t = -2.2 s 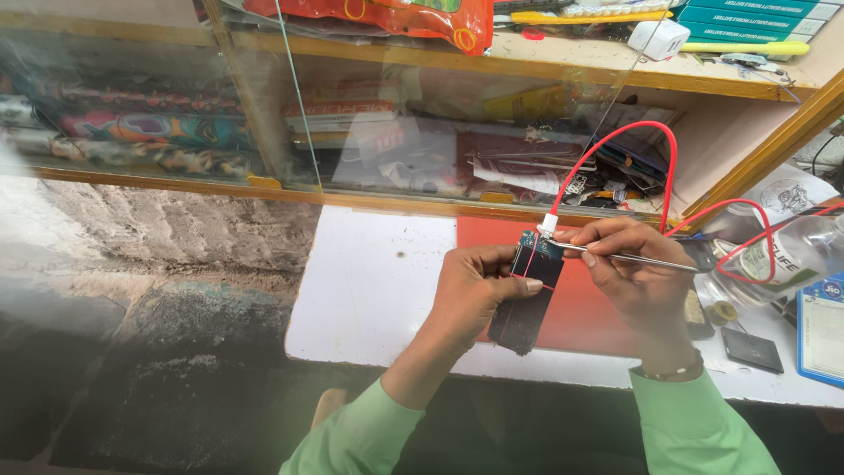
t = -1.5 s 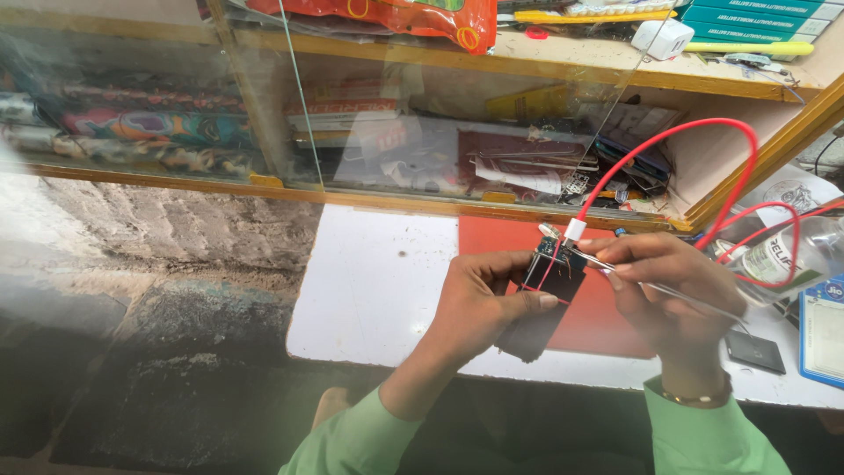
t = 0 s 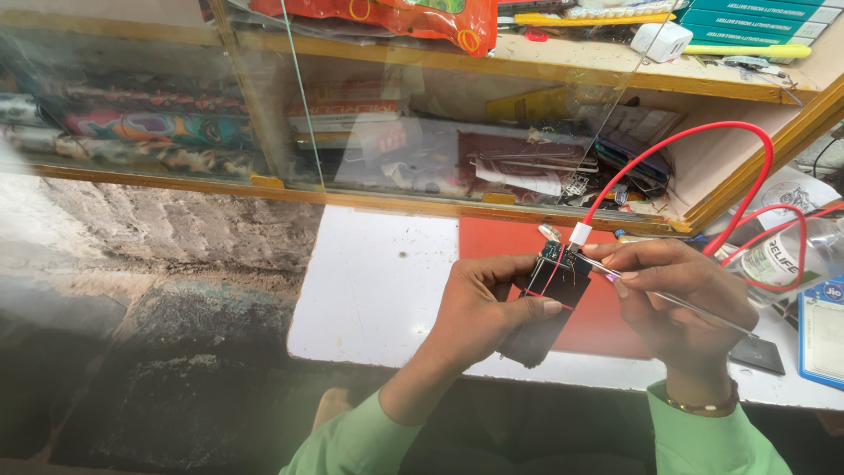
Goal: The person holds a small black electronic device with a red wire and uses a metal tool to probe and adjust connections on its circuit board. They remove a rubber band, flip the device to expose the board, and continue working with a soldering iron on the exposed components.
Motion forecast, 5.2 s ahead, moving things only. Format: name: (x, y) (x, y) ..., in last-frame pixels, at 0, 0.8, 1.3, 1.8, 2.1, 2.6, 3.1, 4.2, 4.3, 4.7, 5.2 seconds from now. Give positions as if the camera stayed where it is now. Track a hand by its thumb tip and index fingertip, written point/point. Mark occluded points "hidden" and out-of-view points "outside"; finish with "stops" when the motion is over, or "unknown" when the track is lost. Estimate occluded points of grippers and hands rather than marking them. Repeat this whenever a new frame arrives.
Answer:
red USB charging cable: (764, 137) (764, 137) (762, 138) (764, 136) (759, 137) (736, 135) (732, 134) (746, 133) (753, 133) (761, 134) (771, 136)

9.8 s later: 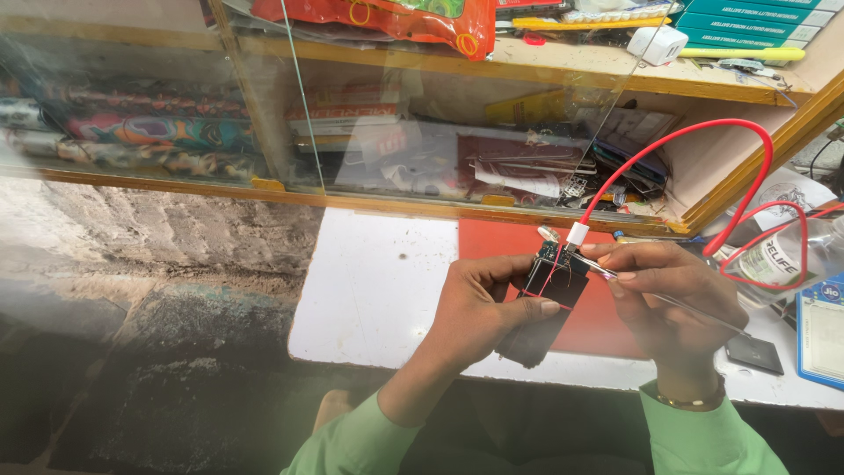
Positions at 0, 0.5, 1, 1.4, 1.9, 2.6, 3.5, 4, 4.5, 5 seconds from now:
thin metal tweezers: (662, 296) (664, 294) (664, 294) (660, 292) (653, 289) (651, 286) (647, 287) (641, 281) stops
red USB charging cable: (765, 136) (762, 135) (761, 135) (756, 134) (737, 134) (726, 136) (718, 138) (697, 142) stops
right hand: (614, 282)/(629, 274) (613, 281)/(630, 273) (615, 284)/(629, 274) (615, 281)/(626, 271) (607, 277)/(617, 267) (608, 271)/(614, 268) (606, 273)/(612, 271) (603, 270)/(608, 266) stops

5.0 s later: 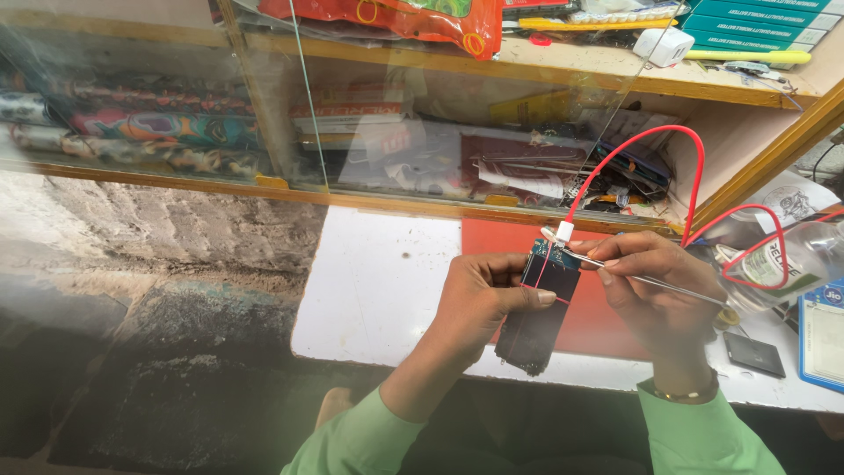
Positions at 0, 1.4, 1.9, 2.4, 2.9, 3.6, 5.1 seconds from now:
thin metal tweezers: (644, 277) (643, 278) (644, 278) (645, 278) (645, 278) (660, 292) (659, 291)
red USB charging cable: (699, 141) (697, 141) (700, 141) (701, 142) (699, 143) (735, 138) (736, 140)

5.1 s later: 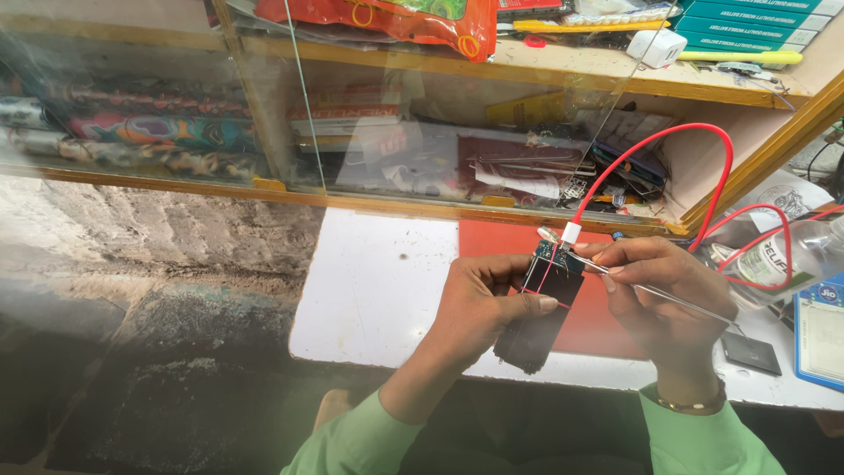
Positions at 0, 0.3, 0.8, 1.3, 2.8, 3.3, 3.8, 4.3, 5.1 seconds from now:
thin metal tweezers: (653, 290) (657, 295) (668, 311) (665, 305) (633, 276) (618, 269) (603, 268) stops
red USB charging cable: (727, 140) (742, 138) (782, 141) (772, 140) (673, 149) (652, 151) (617, 170) (614, 170) (621, 169)
left hand: (551, 304)/(557, 267) (550, 305)/(558, 266) (554, 316)/(563, 270) (552, 314)/(561, 270) (540, 295)/(545, 273) (535, 290)/(538, 269) stops
right hand: (608, 274)/(615, 268) (609, 275)/(619, 272) (616, 292)/(635, 283) (614, 287)/(632, 278) (597, 270)/(601, 265) (585, 263)/(587, 260) (574, 264)/(579, 262) stops

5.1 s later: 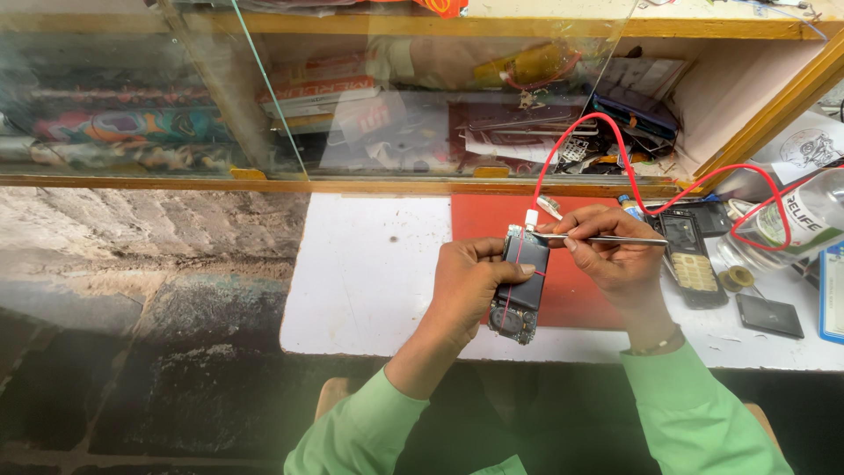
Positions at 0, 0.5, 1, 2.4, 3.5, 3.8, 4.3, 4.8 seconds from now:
small black disassembled phone: (520, 284) (520, 286) (523, 287) (531, 308) (539, 306) stops
thin metal tweezers: (600, 239) (602, 243) (606, 250) (665, 319) (673, 328) (675, 333) (684, 353) (685, 357)
red USB charging cable: (617, 131) (620, 131) (638, 128) (808, 95) (840, 101) outside outside outside
left hand: (528, 268)/(529, 251) (529, 271)/(529, 253) (531, 273)/(534, 253) (543, 313)/(551, 261) (545, 313)/(555, 265) (545, 315)/(556, 265) (546, 324)/(559, 269) (544, 325)/(559, 273)
right hand: (572, 241)/(575, 235) (572, 245)/(573, 239) (574, 247)/(575, 241) (606, 290)/(615, 284) (616, 293)/(623, 290) (617, 292)/(624, 292) (613, 303)/(633, 301) (609, 307)/(632, 302)

